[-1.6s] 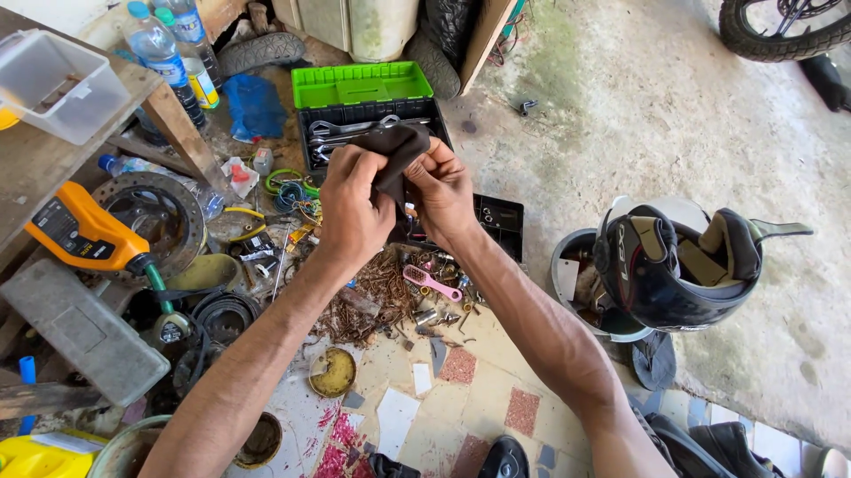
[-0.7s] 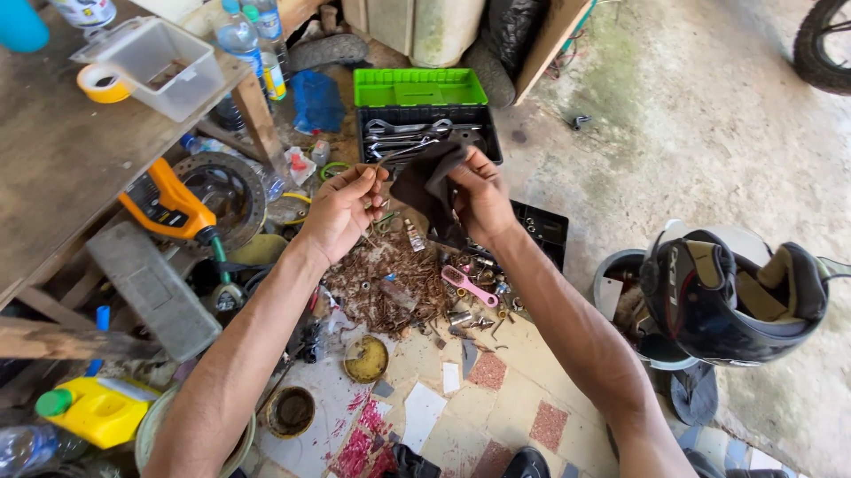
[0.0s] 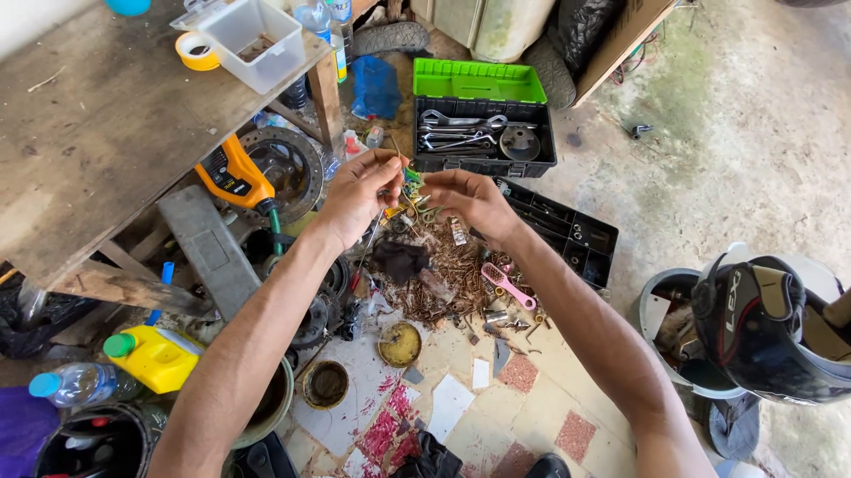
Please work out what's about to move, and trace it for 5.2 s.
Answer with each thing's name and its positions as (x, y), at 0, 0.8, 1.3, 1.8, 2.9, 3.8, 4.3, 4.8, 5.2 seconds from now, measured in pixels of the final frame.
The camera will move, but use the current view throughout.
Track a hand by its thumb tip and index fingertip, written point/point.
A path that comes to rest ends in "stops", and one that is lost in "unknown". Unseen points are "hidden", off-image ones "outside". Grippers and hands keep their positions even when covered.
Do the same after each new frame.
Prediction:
thin curved metal wire: (398, 151) (479, 192) (452, 205) (316, 177) (241, 19) hidden hidden hidden hidden
left hand: (396, 162)/(405, 167) (465, 218)/(468, 196) (429, 230)/(426, 217) (302, 197)/(302, 189) (217, 23)/(210, 11) (242, 30)/(230, 20) (349, 83)/(356, 63) (467, 151)/(480, 139) (473, 205)/(484, 199)
right hand: (434, 194)/(426, 179) (508, 192)/(499, 185) (485, 203)/(475, 201) (334, 164)/(328, 164) (268, 27)/(270, 33) (316, 51)/(320, 38) (409, 131)/(415, 119) (527, 182)/(533, 170) (535, 219)/(546, 205)

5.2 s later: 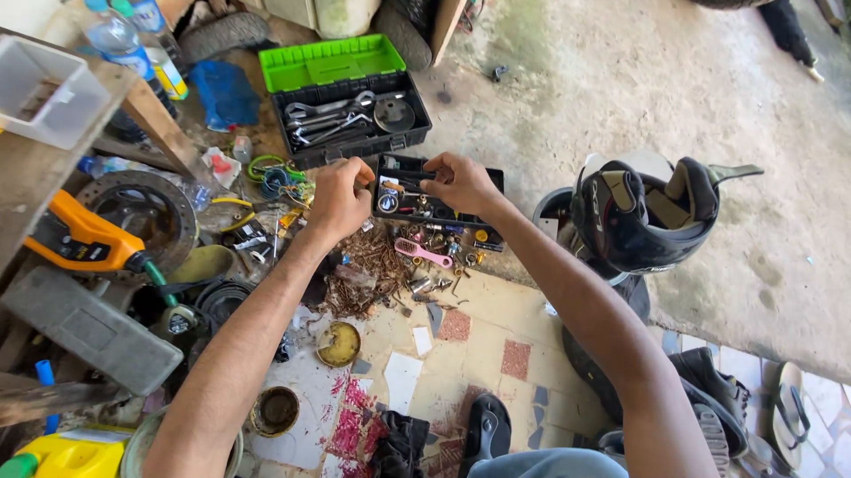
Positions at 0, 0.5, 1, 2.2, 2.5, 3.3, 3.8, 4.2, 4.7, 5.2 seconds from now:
dark cloth rag: (319, 281) (319, 281) (319, 281) (319, 281) (319, 281) (319, 281) (319, 281) (319, 281) (300, 259) (303, 256)
small metal bolt with washer: hidden hidden hidden (425, 240) (430, 196) (417, 170) (343, 183) (273, 228) (227, 241) (236, 228)
left hand: (359, 188)/(367, 179) (383, 227)/(391, 222) (382, 257)/(387, 249) (416, 246)/(408, 241) (428, 198)/(422, 190) (416, 183)/(407, 165) (335, 189)/(329, 174) (269, 230)/(267, 226) (221, 248)/(217, 242) (236, 230)/(231, 225)
right hand: (423, 186)/(430, 169) (454, 216)/(456, 210) (448, 242)/(450, 233) (438, 241)/(439, 234) (446, 195)/(437, 193) (430, 172)/(423, 162) (358, 189)/(356, 171) (303, 237)/(304, 230) (269, 280)/(285, 273) (301, 241)/(296, 241)

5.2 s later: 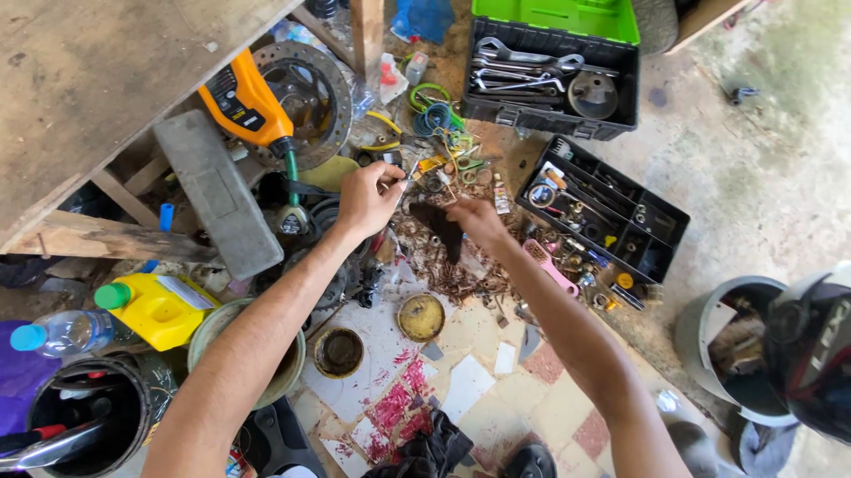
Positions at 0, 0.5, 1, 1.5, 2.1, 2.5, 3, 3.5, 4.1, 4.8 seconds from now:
dark cloth rag: (440, 226) (611, 204) (658, 245) (668, 244) (670, 238) (625, 240) (628, 216) (514, 209) (415, 260) (415, 260)
small metal bolt with washer: (403, 181) (557, 197) hidden hidden hidden hidden (612, 169) (522, 128) (465, 148) (532, 201)
left hand: (402, 184)/(400, 176) (553, 201)/(551, 185) (698, 251)/(711, 235) (737, 212)/(699, 225) (751, 240)/(732, 227) (678, 241)/(670, 228) (599, 174)/(595, 203) (522, 139)/(517, 122) (465, 154)/(464, 137) (513, 228)/(511, 204)
right hand: (450, 214)/(444, 211) (668, 204)/(669, 209) (721, 251)/(718, 242) (752, 262)/(760, 238) (749, 253)/(764, 234) (701, 255)/(703, 234) (697, 225)/(704, 210) (553, 198)/(551, 192) (489, 178)/(468, 180) (557, 201)/(553, 183)

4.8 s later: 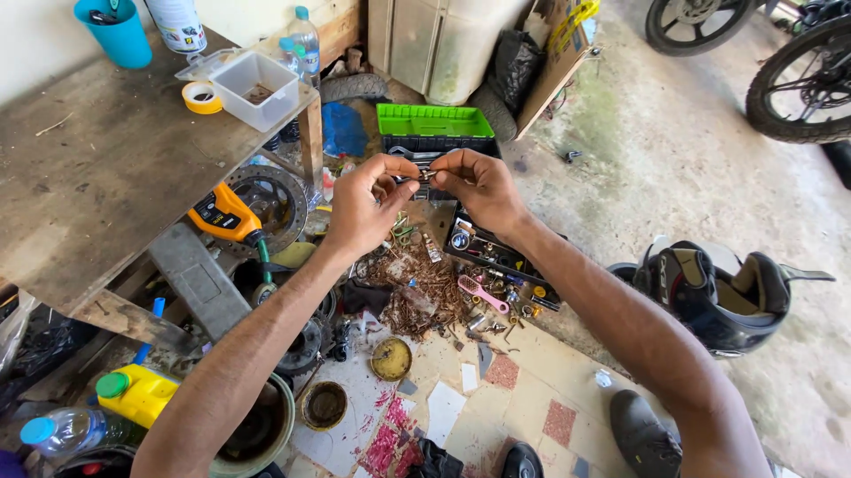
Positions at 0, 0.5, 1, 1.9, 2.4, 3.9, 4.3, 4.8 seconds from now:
small metal bolt with washer: (424, 175) (428, 175) (484, 183) (526, 187) (518, 203) (500, 251) (496, 265) hidden
left hand: (416, 185)/(412, 171) (429, 186)/(426, 172) (484, 190)/(482, 179) (527, 187)/(525, 179) (517, 203)/(515, 193) (479, 221)/(477, 211) (452, 241)/(449, 233) (417, 261)/(414, 256)
right hand: (439, 177)/(435, 170) (441, 181)/(436, 172) (493, 187)/(488, 180) (532, 192)/(527, 189) (524, 208)/(522, 204) (503, 257)/(504, 249) (501, 273)/(501, 265) (457, 284)/(450, 277)

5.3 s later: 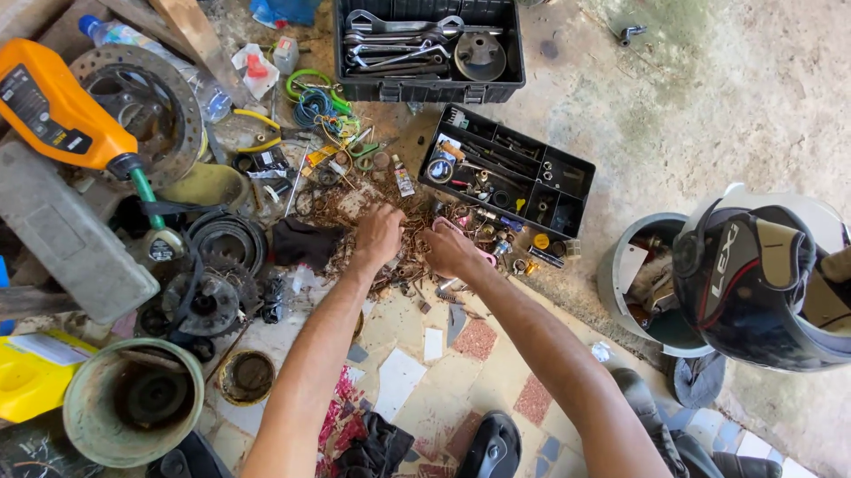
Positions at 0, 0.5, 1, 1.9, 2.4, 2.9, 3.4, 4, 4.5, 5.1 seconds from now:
thin rusty metal rod: hidden hidden (477, 182) (535, 190) (376, 189) (317, 217) (332, 187) (390, 103) (351, 51) (308, 124)
reddish-brown piece of sandpaper: (384, 257) (384, 257) (384, 257) (384, 257) (384, 257) hidden hidden (453, 135) (487, 77) (261, 209)
left hand: (398, 230)/(398, 220) (399, 224)/(401, 218) (467, 186)/(461, 181) (520, 206)/(510, 199) (363, 182)/(350, 178) (317, 211)/(311, 208) (330, 193)/(323, 184) (387, 132)/(399, 123) (355, 87)/(368, 79) (294, 203)/(307, 191)
right hand: (429, 258)/(420, 236) (435, 236)/(436, 225) (492, 181)/(480, 177) (567, 194)/(553, 177) (401, 204)/(393, 188) (364, 245)/(365, 234) (375, 253)/(374, 229) (458, 170)/(448, 152) (497, 94)/(478, 85) (275, 231)/(319, 180)

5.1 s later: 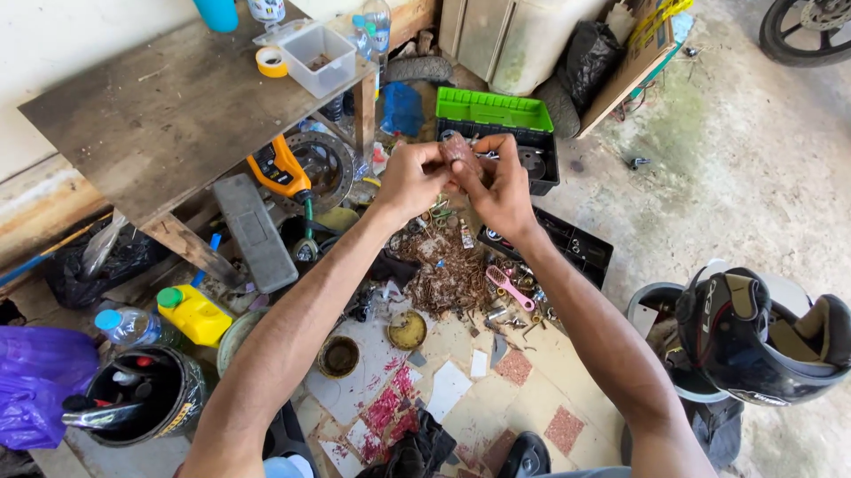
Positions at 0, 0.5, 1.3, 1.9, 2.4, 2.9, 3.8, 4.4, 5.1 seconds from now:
thin rusty metal rod: (471, 136) (453, 155) (499, 176) (512, 148) (523, 160) (533, 172) (533, 184) (516, 161) (506, 171)
reddish-brown piece of sandpaper: (460, 154) (500, 116) (516, 165) (581, 137) (537, 160) (592, 140) (606, 110) (583, 144) (570, 158)
left hand: (458, 166)/(463, 163) (446, 176)/(453, 165) (498, 183)/(507, 177) (507, 166)/(516, 168) (510, 179)/(512, 180) (527, 180)/(533, 175) (514, 195)/(522, 196) (503, 170)/(502, 163) (493, 179)/(494, 160)
right hand: (460, 165)/(475, 153) (499, 113)/(517, 111) (505, 173)/(531, 173) (580, 140)/(580, 151) (518, 167)/(535, 180) (587, 141)/(575, 149) (586, 120)/(585, 138) (537, 153)/(535, 158) (530, 177)/(524, 169)

